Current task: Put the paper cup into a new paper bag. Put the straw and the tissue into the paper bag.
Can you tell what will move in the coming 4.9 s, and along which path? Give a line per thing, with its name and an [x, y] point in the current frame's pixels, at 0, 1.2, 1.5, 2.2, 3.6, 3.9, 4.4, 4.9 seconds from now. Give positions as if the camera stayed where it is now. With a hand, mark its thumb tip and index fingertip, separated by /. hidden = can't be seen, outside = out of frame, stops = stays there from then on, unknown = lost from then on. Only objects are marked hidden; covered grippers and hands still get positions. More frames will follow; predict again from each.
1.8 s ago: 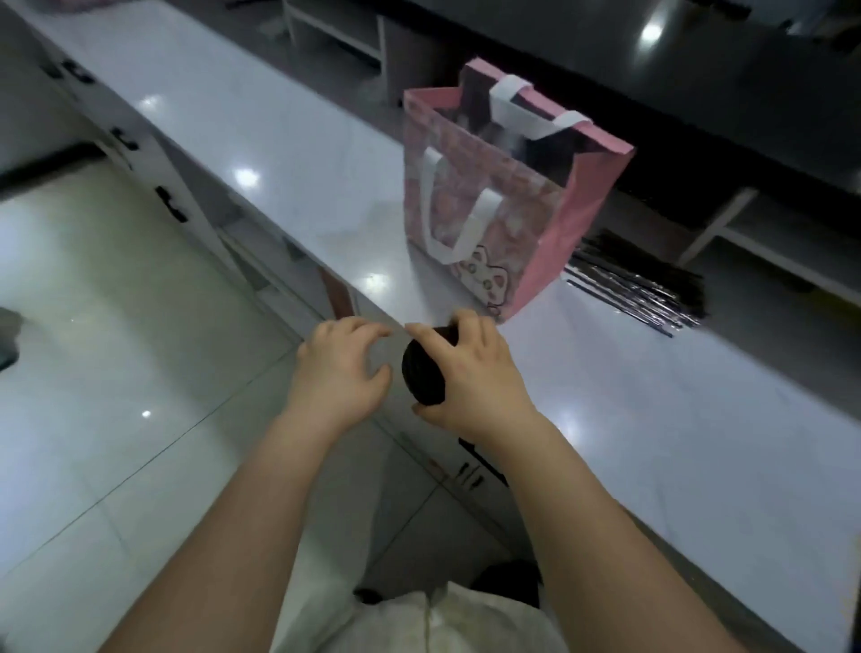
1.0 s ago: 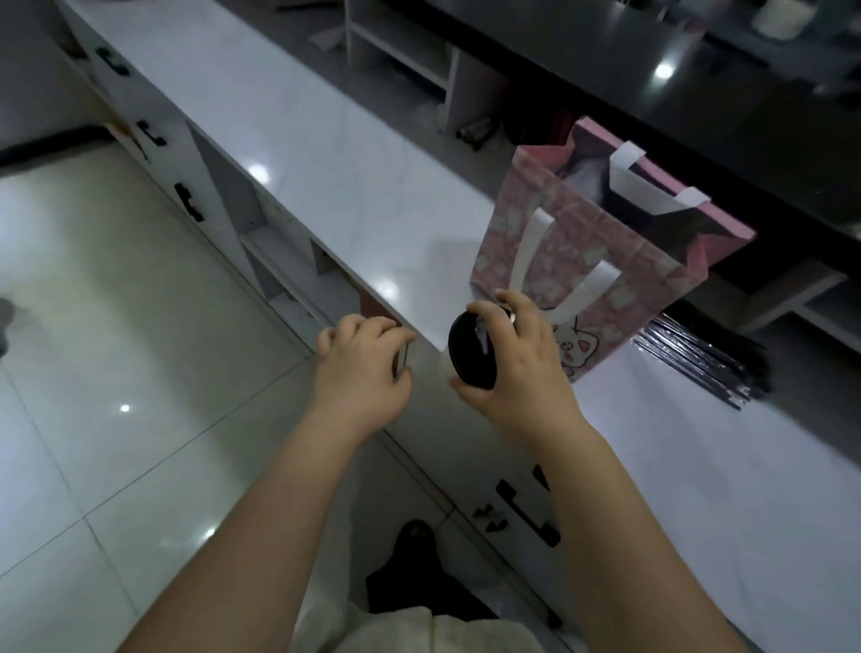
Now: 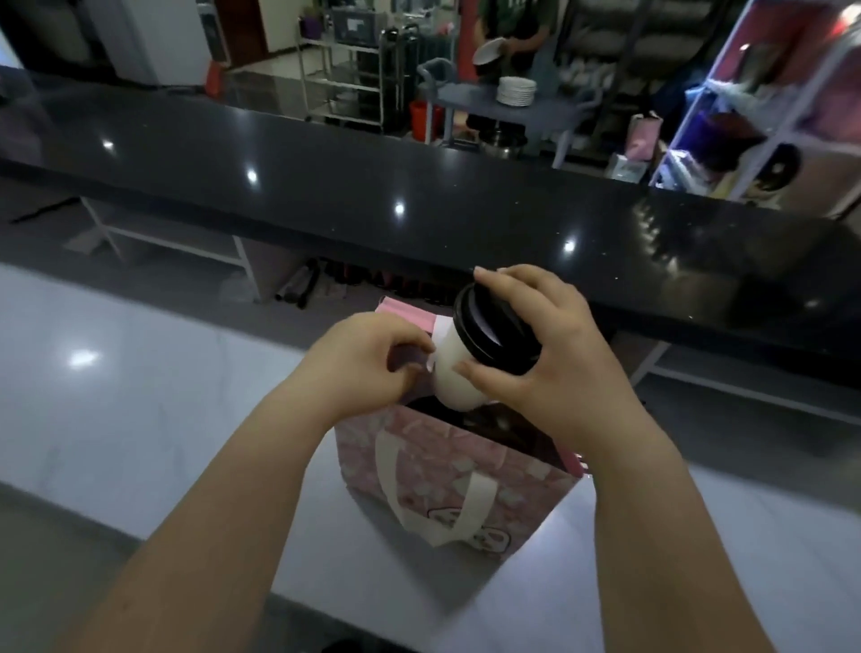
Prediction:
white paper cup with black lid: [482, 349] [482, 459] [520, 444] [487, 456] hidden hidden hidden [462, 451]
pink cat-print bag with white handles: [455, 451] [437, 424] [445, 440] [443, 452] [432, 424] stops
left hand: [415, 369]/[438, 354] [417, 453]/[476, 308] [403, 481]/[468, 326] [428, 477]/[466, 320] [555, 413]/[584, 374] [662, 632]/[742, 623] outside [624, 544]/[633, 488]
right hand: [461, 366]/[478, 267] [437, 453]/[461, 375] [496, 448]/[528, 374] [450, 468]/[488, 401] [587, 449]/[584, 418] outside/[731, 634] outside [655, 531]/[649, 501]

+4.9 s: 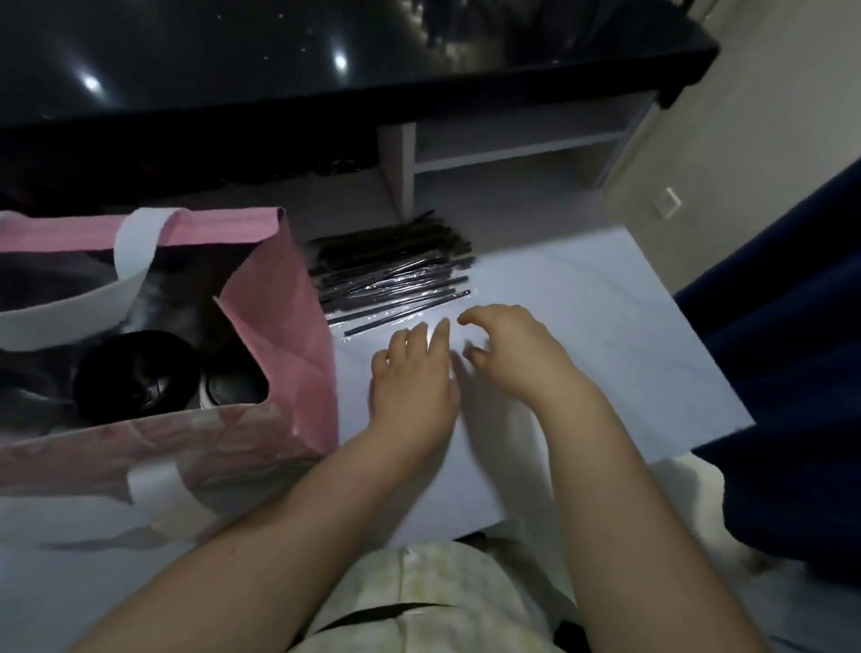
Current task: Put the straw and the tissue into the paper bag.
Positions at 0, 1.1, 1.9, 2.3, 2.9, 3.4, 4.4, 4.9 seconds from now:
pink cat-print bag with white handles: [161, 377] [161, 377] [161, 377] [161, 377] [161, 377] [161, 377] [160, 384] [145, 400]
small bunch of wrapped black straws: hidden hidden hidden [429, 247] [456, 197] [359, 59] [48, 268] hidden
left hand: [448, 370]/[440, 312] [386, 333]/[358, 287] [380, 307]/[352, 255] [380, 292]/[353, 238] [411, 229]/[377, 141] [207, 198]/[172, 110] outside outside
right hand: [469, 343]/[458, 316] [422, 269]/[418, 270] [414, 270]/[404, 264] [442, 244]/[418, 236] [451, 219]/[432, 220] [318, 72]/[304, 107] [77, 302]/[56, 317] [38, 324]/[30, 272]

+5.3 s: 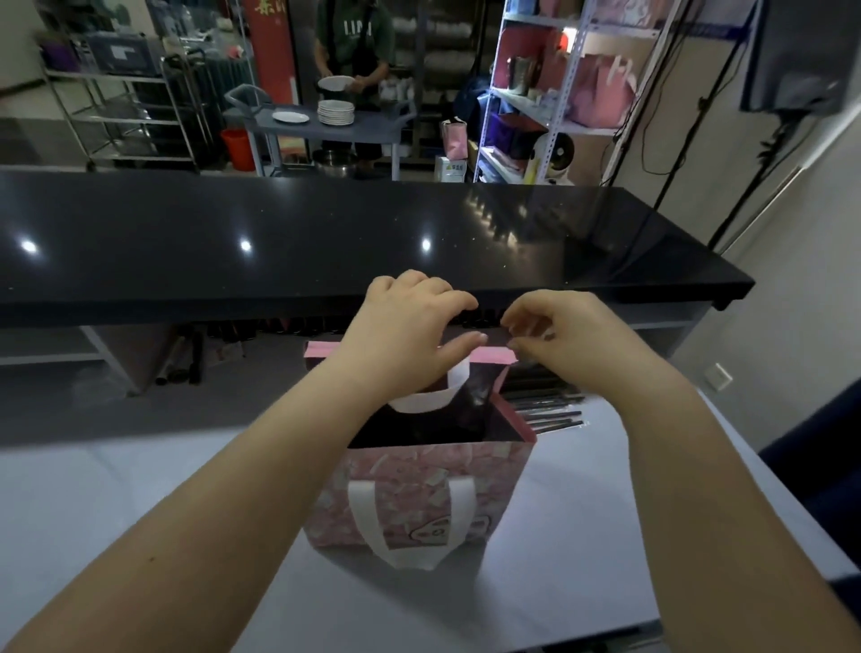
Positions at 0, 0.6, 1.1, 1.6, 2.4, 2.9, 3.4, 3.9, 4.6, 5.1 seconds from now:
white folded tissue: [413, 396] [413, 396] [413, 396] [413, 396] [410, 406] [410, 397] [431, 339] [447, 304] [417, 376] hidden
left hand: [482, 332]/[474, 295] [391, 308]/[409, 288] [286, 362]/[303, 351] [365, 379]/[373, 368] [386, 395]/[385, 367] [389, 385]/[382, 364] [352, 359]/[349, 338] [348, 335]/[353, 307] [387, 456]/[386, 323] [344, 363]/[337, 305]
right hand: [510, 343]/[501, 325] [488, 312]/[473, 304] [457, 350]/[444, 344] [439, 372]/[430, 366] [416, 393]/[415, 381] [419, 379]/[421, 367] [444, 334]/[441, 324] [459, 286]/[461, 271] [429, 367]/[418, 358] [489, 361]/[486, 344]

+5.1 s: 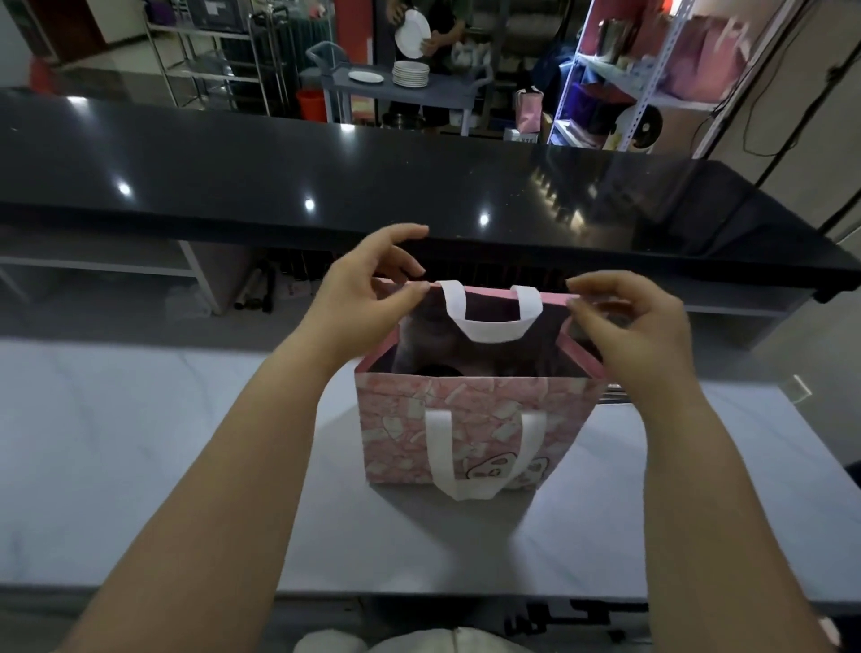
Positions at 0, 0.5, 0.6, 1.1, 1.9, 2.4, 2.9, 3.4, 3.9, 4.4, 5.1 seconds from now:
left hand: [423, 287]/[425, 227] [378, 383]/[364, 321] [391, 416]/[380, 343] [406, 366]/[410, 351] [411, 362]/[404, 359] [389, 353]/[393, 338] [394, 347]/[370, 337] [369, 361]/[388, 352] [404, 344]/[383, 331] [369, 333]/[379, 325] [476, 344]/[469, 321]
right hand: [568, 302]/[570, 283] [588, 363]/[556, 349] [581, 395]/[551, 349] [564, 353]/[560, 349] [554, 347]/[560, 357] [552, 335]/[547, 321] [552, 333]/[566, 326] [557, 357]/[547, 345] [544, 353]/[544, 328] [547, 324]/[539, 324] [488, 344]/[477, 320]

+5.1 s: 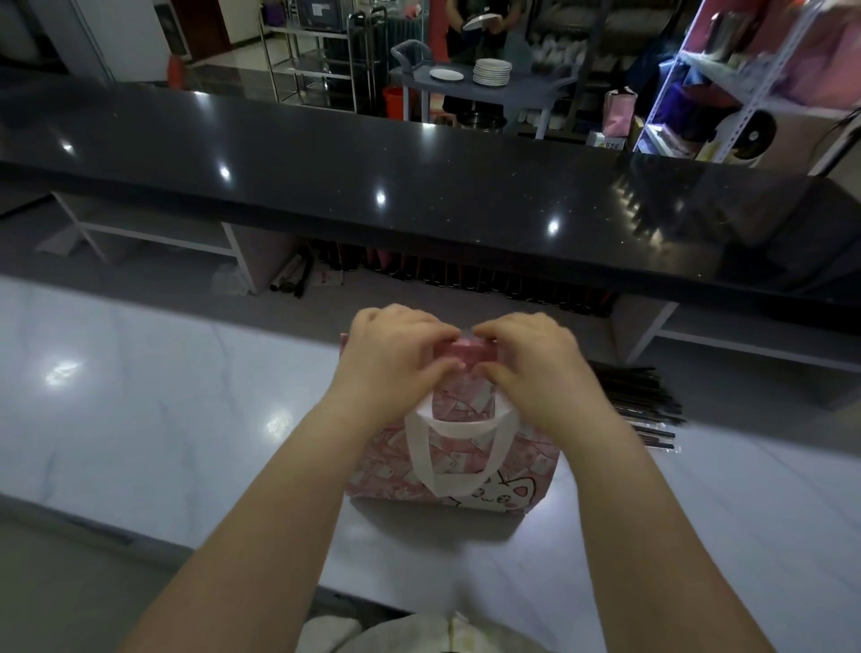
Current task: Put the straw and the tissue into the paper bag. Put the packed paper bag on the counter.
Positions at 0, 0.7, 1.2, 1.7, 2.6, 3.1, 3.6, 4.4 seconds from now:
pink cat-print bag with white handles: [455, 424] [459, 432] [453, 429] [449, 418] [398, 397] [152, 457] outside hidden
left hand: [460, 356]/[459, 331] [436, 354]/[443, 357] [409, 344]/[425, 348] [365, 343]/[380, 338] [328, 479]/[324, 451] [46, 611]/[54, 576] outside unknown
right hand: [477, 358]/[470, 330] [500, 359]/[485, 360] [521, 357]/[502, 364] [543, 354]/[532, 351] [465, 451]/[484, 397] [285, 478]/[293, 426] outside outside

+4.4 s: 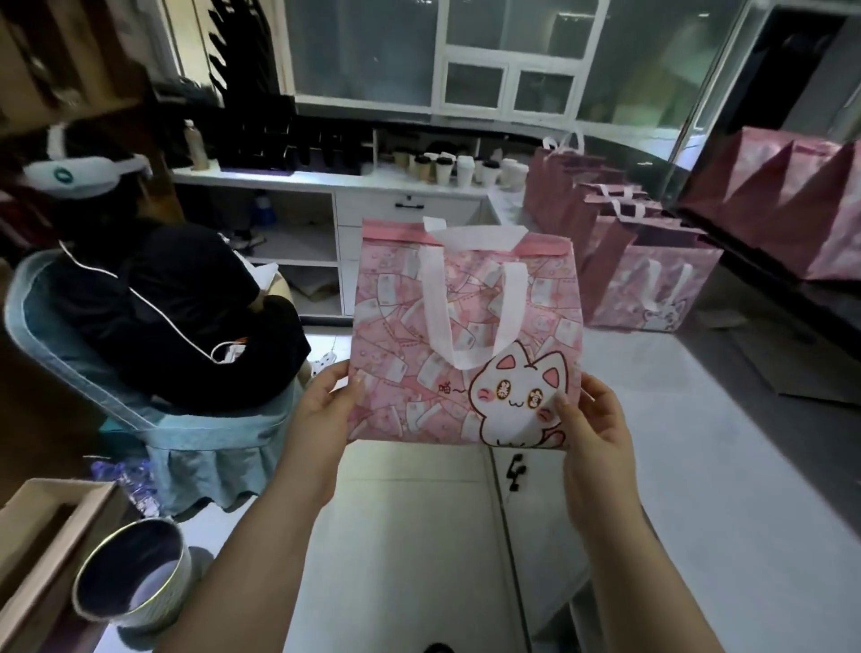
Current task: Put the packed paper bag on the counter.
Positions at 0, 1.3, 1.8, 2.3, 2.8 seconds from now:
pink cat-print bag with white handles: [465, 337] [665, 102] [853, 108] outside outside
left hand: [362, 376]/[367, 361] [601, 124]/[607, 116] [781, 139]/[779, 133] outside [843, 265]/[859, 244]
right hand: [556, 396]/[566, 375] [699, 138]/[722, 122] [792, 188]/outside [846, 263]/outside outside

